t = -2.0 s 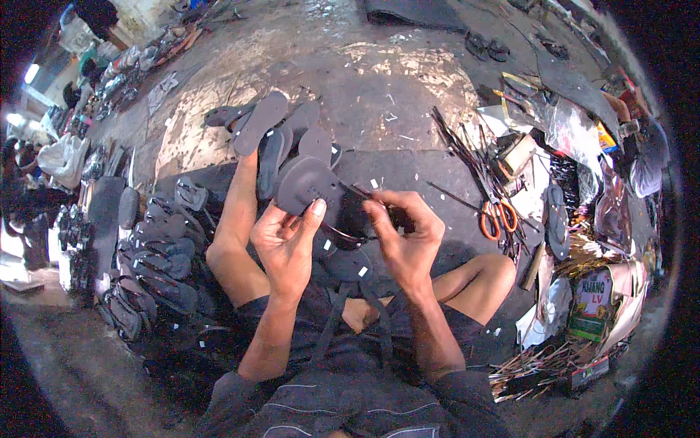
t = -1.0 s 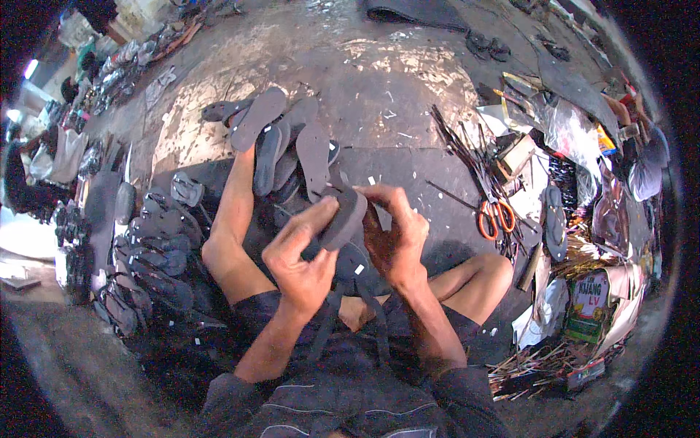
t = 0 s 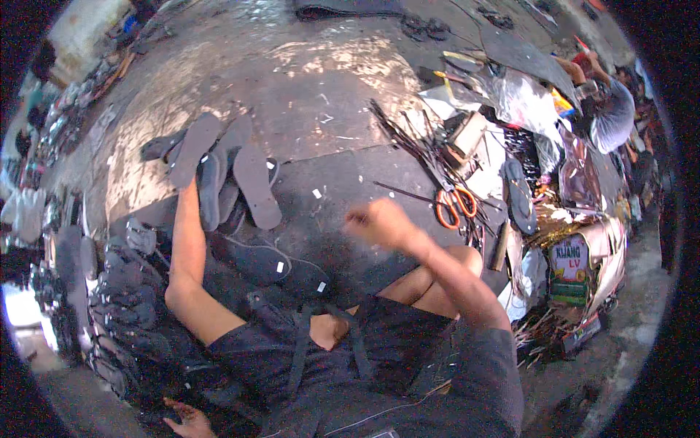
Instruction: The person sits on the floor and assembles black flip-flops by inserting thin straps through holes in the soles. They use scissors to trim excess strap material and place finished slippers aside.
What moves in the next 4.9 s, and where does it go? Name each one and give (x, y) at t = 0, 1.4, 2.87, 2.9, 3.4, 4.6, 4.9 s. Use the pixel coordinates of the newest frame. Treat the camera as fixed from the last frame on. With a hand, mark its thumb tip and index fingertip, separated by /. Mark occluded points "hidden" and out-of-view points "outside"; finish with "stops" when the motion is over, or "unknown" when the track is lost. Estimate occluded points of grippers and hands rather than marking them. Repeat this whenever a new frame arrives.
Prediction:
thin black strap: hidden hidden (433, 238) (432, 238) (466, 226) (307, 254) (313, 256)
left hand: (158, 399)/(150, 395) (220, 252)/(220, 243) (370, 255)/(362, 250) (369, 253)/(361, 248) (409, 240)/(409, 221) (298, 264)/(295, 243) (294, 250)/(293, 235)
right hand: (357, 217)/(357, 209) (439, 180)/(443, 179) (475, 225)/(470, 219) (478, 227)/(474, 221) (469, 226)/(461, 217) (315, 265)/(313, 254) (320, 270)/(316, 252)

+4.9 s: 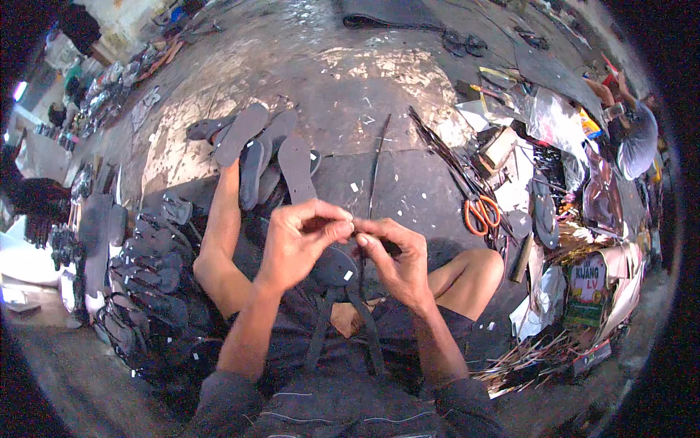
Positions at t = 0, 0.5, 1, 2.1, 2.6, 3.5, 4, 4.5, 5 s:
orange-handled scissors: (477, 206) (477, 206) (477, 206) (368, 274) (381, 261) (447, 210) stops
bundle of thin black straps: (447, 158) (447, 158) (447, 158) (447, 158) (447, 158) (487, 135) (380, 207) (342, 208) (343, 206)
thin black strap: (355, 228) (327, 220) hidden (331, 224) (367, 227) (345, 165) (326, 184) stops
left hand: (339, 219)/(340, 206) (269, 180)/(271, 178) (351, 214)/(359, 207) (327, 196)/(344, 192) (361, 236)/(363, 243) (341, 184)/(347, 183) (371, 223)/(369, 226) (342, 205)/(340, 219) (322, 210)/(329, 218)
right hand: (360, 242)/(358, 225) (391, 263)/(390, 259) (417, 222)/(418, 221) (390, 276)/(349, 285) (397, 251)/(368, 276) (492, 165)/(488, 172) (389, 214)/(404, 195) (490, 130)/(493, 132) (523, 117)/(528, 113)

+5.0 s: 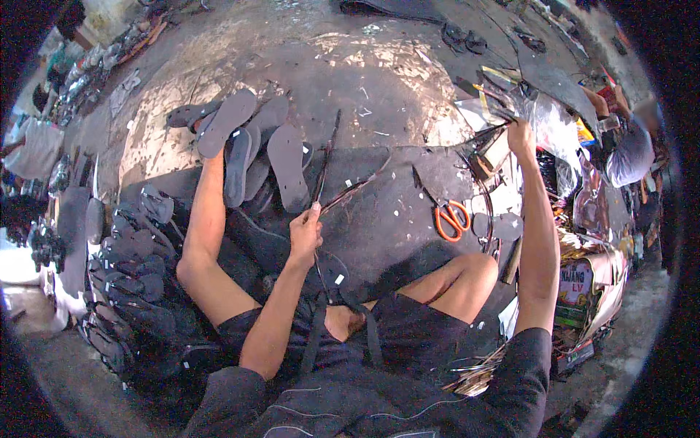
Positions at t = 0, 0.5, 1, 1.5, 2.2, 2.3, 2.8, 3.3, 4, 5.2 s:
bundle of thin black straps: (328, 204) (332, 214) (337, 224) (337, 195) (311, 185) (311, 181) (338, 200) (328, 201) (350, 214) (367, 194)
left hand: (306, 208)/(314, 217) (320, 223)/(324, 216) (316, 205)/(322, 209) (337, 200)/(350, 206) (313, 195)/(325, 198) (310, 194)/(326, 195) (338, 195)/(350, 196) (327, 200)/(338, 203) (343, 231)/(357, 239) (354, 225)/(359, 233)
right hand: (515, 117)/(519, 113) (416, 195)/(422, 185) (359, 205)/(361, 208) (381, 162)/(372, 163) (483, 143)/(458, 150) (465, 123)/(441, 134) (382, 244)/(377, 236) (372, 277)/(372, 271) (371, 233)/(361, 230) (356, 202)/(367, 200)

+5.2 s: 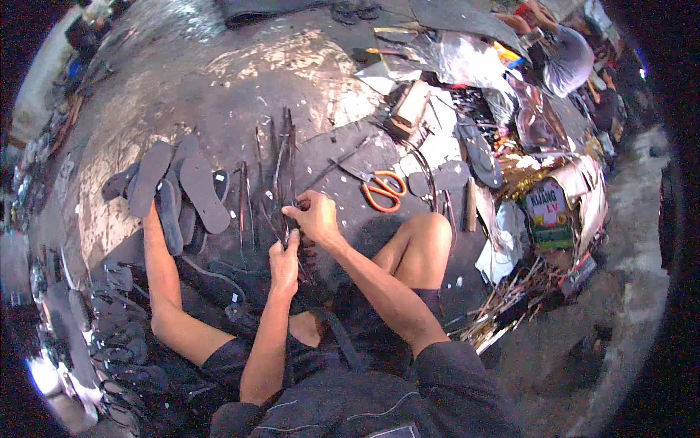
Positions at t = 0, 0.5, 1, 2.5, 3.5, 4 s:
bundle of thin black straps: (287, 197) (278, 210) (272, 206) (268, 198) (280, 203) (294, 188)
left hand: (291, 230)/(300, 235) (282, 228)/(294, 232) (282, 231)/(296, 232) (285, 207)/(299, 212) (292, 226)/(303, 230) (295, 216)/(307, 216)
right hand: (286, 207)/(299, 201) (310, 143)/(307, 147) (336, 29)/(332, 45) (356, 159)/(355, 165) (299, 199)/(306, 196) (301, 242)/(310, 210)

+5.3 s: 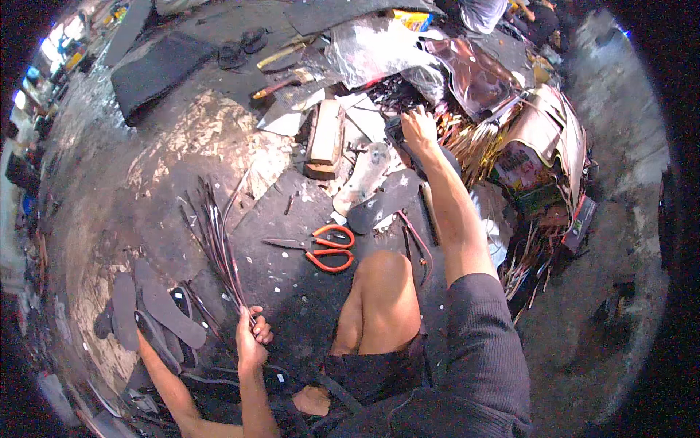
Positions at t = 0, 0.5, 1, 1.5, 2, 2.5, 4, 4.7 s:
bundle of thin black straps: (223, 257) (232, 271) (240, 283) (242, 294) (245, 301) (243, 294) (238, 304) (213, 214)
thin black strap: hidden (323, 213) (303, 340) (296, 302) stops
left hand: (242, 307)/(259, 311) (249, 313)/(259, 301) (266, 316)/(269, 303) (264, 320)/(269, 314) (270, 321)/(275, 318) (272, 323)/(273, 318) (256, 328)/(271, 324) (277, 306)/(268, 308)
right hand: (402, 120)/(401, 114) (345, 170)/(339, 168) (315, 274)/(278, 252) (302, 309)/(303, 294) (291, 340)/(294, 330) (293, 325)/(292, 326) (297, 356)/(294, 337) (126, 225)/(156, 252)

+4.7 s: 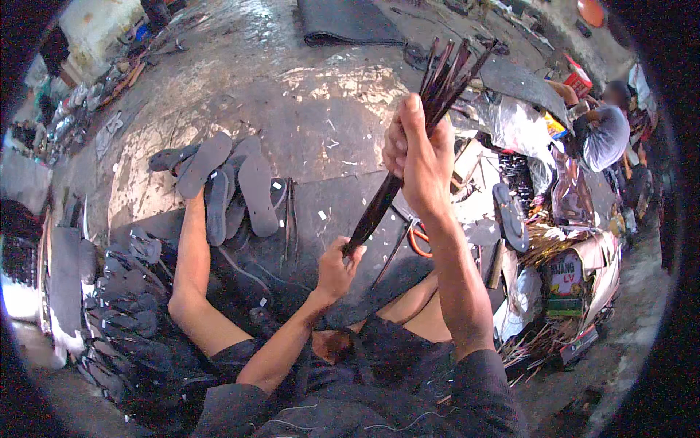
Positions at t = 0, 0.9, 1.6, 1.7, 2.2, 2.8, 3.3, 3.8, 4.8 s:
orange-handled scissors: (417, 234) (417, 234) (417, 234) (417, 234) (417, 234) (417, 234) (417, 234) (417, 234) (342, 280)
bundle of thin black straps: (410, 148) (349, 206) (345, 215) (343, 216) (339, 228) (339, 231) (348, 241) (345, 234) (307, 236)
thin black strap: (292, 219) (291, 203) (361, 257) (365, 258) hidden hidden hidden hidden hidden
left hand: (360, 251)/(351, 248) (352, 259)/(355, 272) (347, 237)/(355, 246) (344, 240)/(353, 247) (338, 256)/(348, 264) (333, 260)/(341, 272) (315, 300)/(318, 306) (343, 240)/(349, 248) (300, 251)/(301, 262)
right hand: (408, 100)/(400, 131) (302, 221)/(312, 216) (353, 288)/(369, 282) (369, 284)/(374, 284) (375, 243)/(367, 252) (350, 247)/(348, 250) (332, 275)/(323, 289) (344, 281)/(336, 289) (330, 287)/(348, 289)

